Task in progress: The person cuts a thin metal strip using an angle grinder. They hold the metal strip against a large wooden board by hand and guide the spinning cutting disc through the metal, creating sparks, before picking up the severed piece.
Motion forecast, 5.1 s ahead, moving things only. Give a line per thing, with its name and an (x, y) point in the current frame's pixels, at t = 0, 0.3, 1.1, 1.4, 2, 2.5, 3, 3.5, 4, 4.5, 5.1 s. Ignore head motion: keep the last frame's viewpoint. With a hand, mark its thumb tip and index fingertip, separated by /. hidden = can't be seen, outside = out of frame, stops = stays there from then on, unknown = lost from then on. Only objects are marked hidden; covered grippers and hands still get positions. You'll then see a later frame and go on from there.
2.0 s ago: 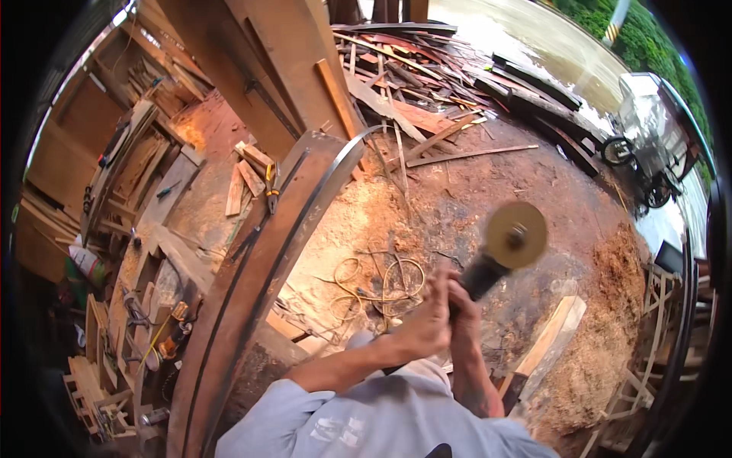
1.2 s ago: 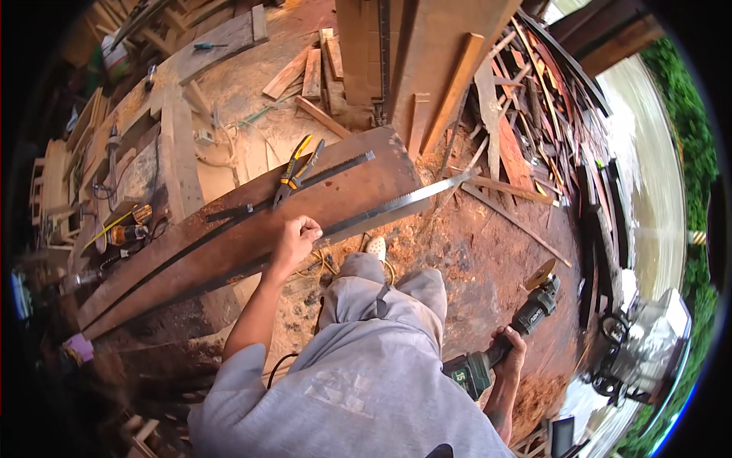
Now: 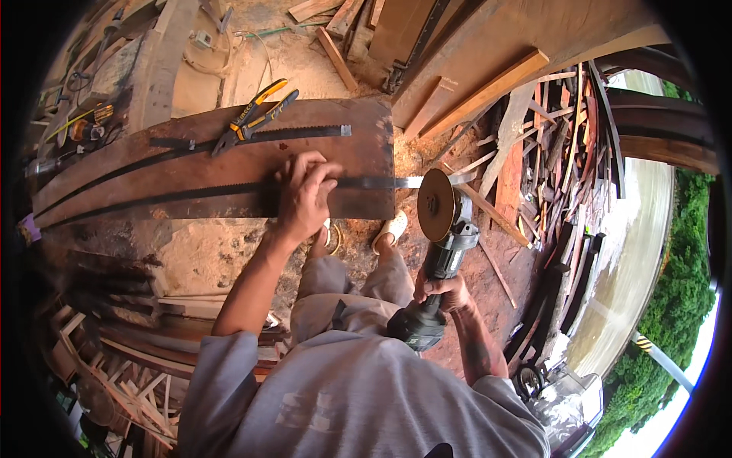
cordless angle grinder: (441, 263) (445, 265) (463, 300) (454, 281) (443, 257) (441, 254) stops
long toothed metal strip: (217, 190) (213, 190) (221, 190) (218, 189) (228, 188) stops
left hand: (332, 181)/(337, 168) (352, 189)/(354, 177) (356, 180)/(359, 172) (355, 182)/(358, 174) (352, 185)/(361, 182) (349, 183)/(357, 185) (351, 184)/(356, 183) stops
right hand: (427, 285)/(422, 274) (429, 290)/(424, 284) (441, 294)/(452, 297) (430, 282)/(447, 280) (423, 275)/(431, 271) (423, 269)/(433, 266) (424, 269)/(431, 263) stops

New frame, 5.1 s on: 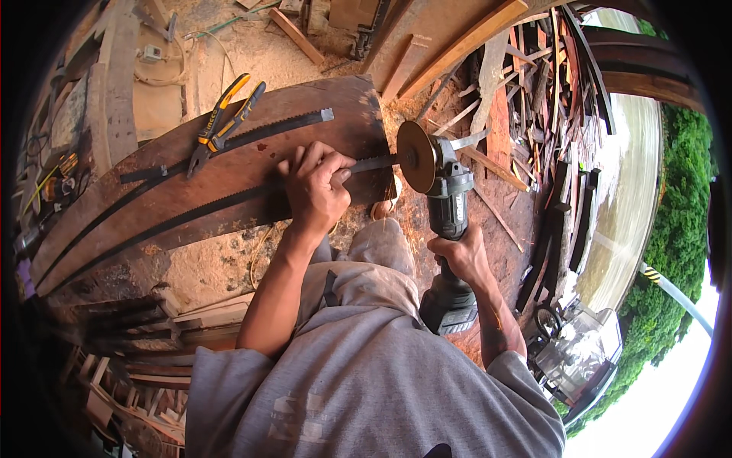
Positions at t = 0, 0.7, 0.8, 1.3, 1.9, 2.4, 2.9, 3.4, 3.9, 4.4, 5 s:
long toothed metal strip: (215, 205) (205, 209) (205, 208) (196, 212) (193, 214) stops

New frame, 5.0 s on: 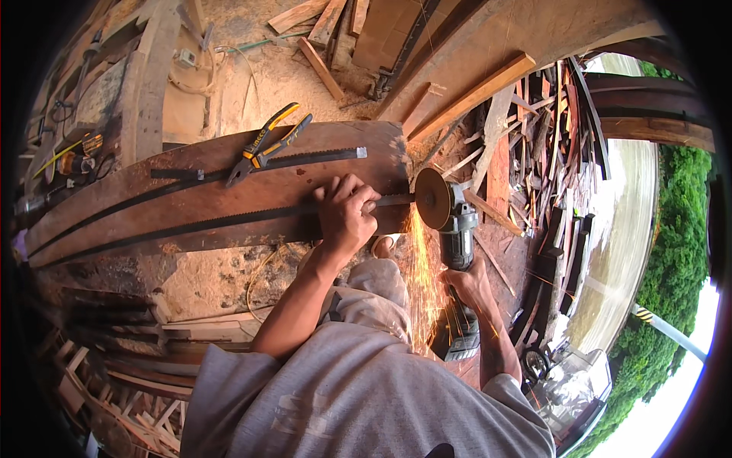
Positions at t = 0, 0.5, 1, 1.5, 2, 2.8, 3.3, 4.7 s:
cordless angle grinder: (456, 251) (457, 253) (453, 254) (450, 263) (448, 264) (450, 260) (451, 260) (488, 272)
long toothed metal strip: (216, 221) (216, 220) (215, 222) (214, 220) (214, 218) (215, 219) (216, 219) (149, 204)
left hand: (367, 198)/(375, 198) (367, 199)/(374, 199) (365, 199)/(373, 198) (365, 199)/(372, 198) (365, 199)/(373, 197) (368, 198)/(377, 196) (369, 204)/(377, 196) (436, 273)/(437, 268)
right hand: (446, 271)/(450, 269) (446, 274)/(450, 271) (440, 275)/(447, 276) (439, 280)/(444, 275) (435, 280)/(441, 271) (436, 278)/(441, 272) (436, 278)/(442, 275) (484, 270)/(476, 267)

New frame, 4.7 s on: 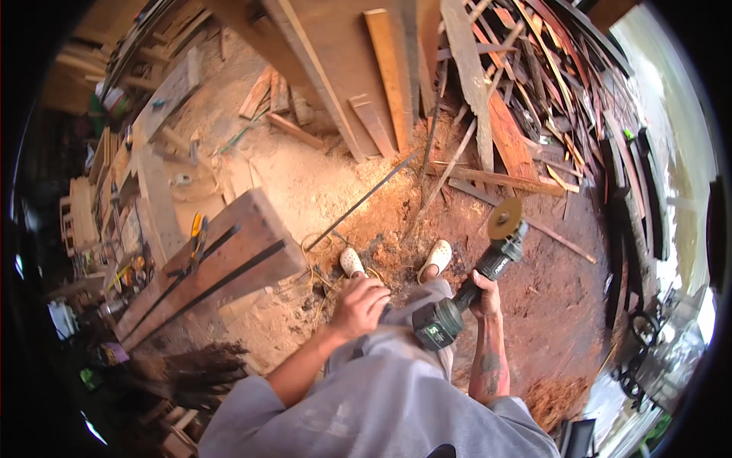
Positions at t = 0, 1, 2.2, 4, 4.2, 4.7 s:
cordless angle grinder: (485, 270) (469, 260) (478, 286) (418, 336) (374, 310) (251, 322)
short metal strip piece: (361, 202) (368, 212) (394, 229) (178, 368) (140, 344) (127, 301)
left hand: (386, 296)/(386, 291) (383, 201)/(382, 193) (391, 237)/(388, 225) (135, 398)/(137, 396) (122, 388)/(123, 387) (105, 338)/(106, 338)
right hand: (475, 270)/(470, 269) (463, 258)/(459, 260) (473, 284)/(469, 284) (384, 311)/(377, 304) (319, 297)/(317, 291) (210, 279)/(212, 277)

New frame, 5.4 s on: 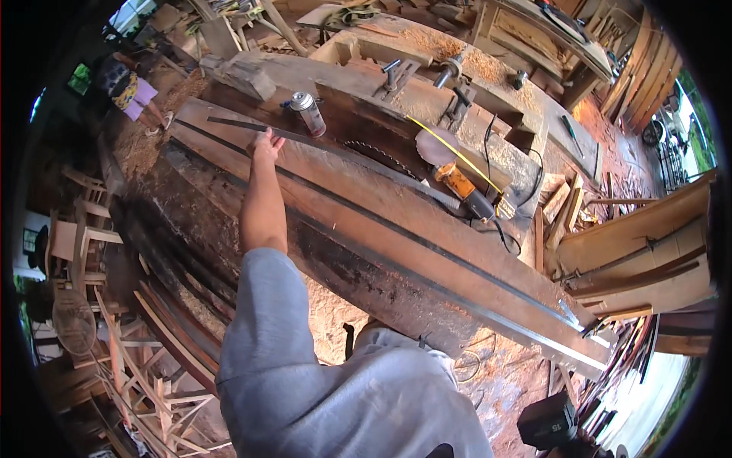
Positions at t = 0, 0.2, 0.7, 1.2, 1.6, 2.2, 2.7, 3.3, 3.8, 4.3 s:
cordless angle grinder: (566, 435) (563, 451) (579, 435) (546, 457) (542, 454) (577, 440) (581, 420) (586, 412) (580, 411) (579, 410)
long toothed metal strip: (360, 251) (360, 251) (360, 251) (360, 251) (360, 251) (439, 290) (461, 307) (447, 308) (447, 319) (445, 321)
short metal strip piece: (337, 150) (335, 150) (355, 164) (355, 164) (355, 164) (355, 164) hidden hidden hidden hidden
left hand: (269, 123)/(268, 125) (278, 128)/(279, 132) (437, 250)/(438, 245) (534, 350)/(549, 340) (533, 350)/(553, 337) (532, 355)/(548, 341) (583, 365)/(587, 357) (577, 359)/(578, 356) stops
right hand: (593, 421)/(587, 414) (591, 447)/(587, 439) (597, 434)/(595, 424) (551, 456)/(553, 443) (544, 455)/(542, 443) (569, 439)/(569, 432) (572, 427)/(572, 427) (577, 420)/(575, 419) stops

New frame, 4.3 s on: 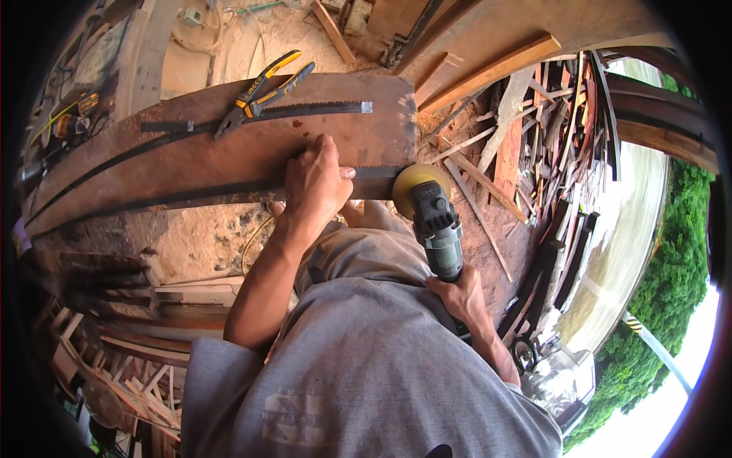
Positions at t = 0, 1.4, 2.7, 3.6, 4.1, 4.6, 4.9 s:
cordless angle grinder: (444, 254) (446, 245) (462, 219) (458, 214) stops
long toothed metal strip: (208, 191) (204, 191) (230, 187) (226, 186) stops
left hand: (346, 164)/(331, 154) (343, 162)/(329, 152) (358, 160)/(348, 160) stops
right hand: (432, 278)/(442, 271) (437, 269)/(446, 264) (450, 235)/(458, 240) (450, 233)/(456, 231) stops

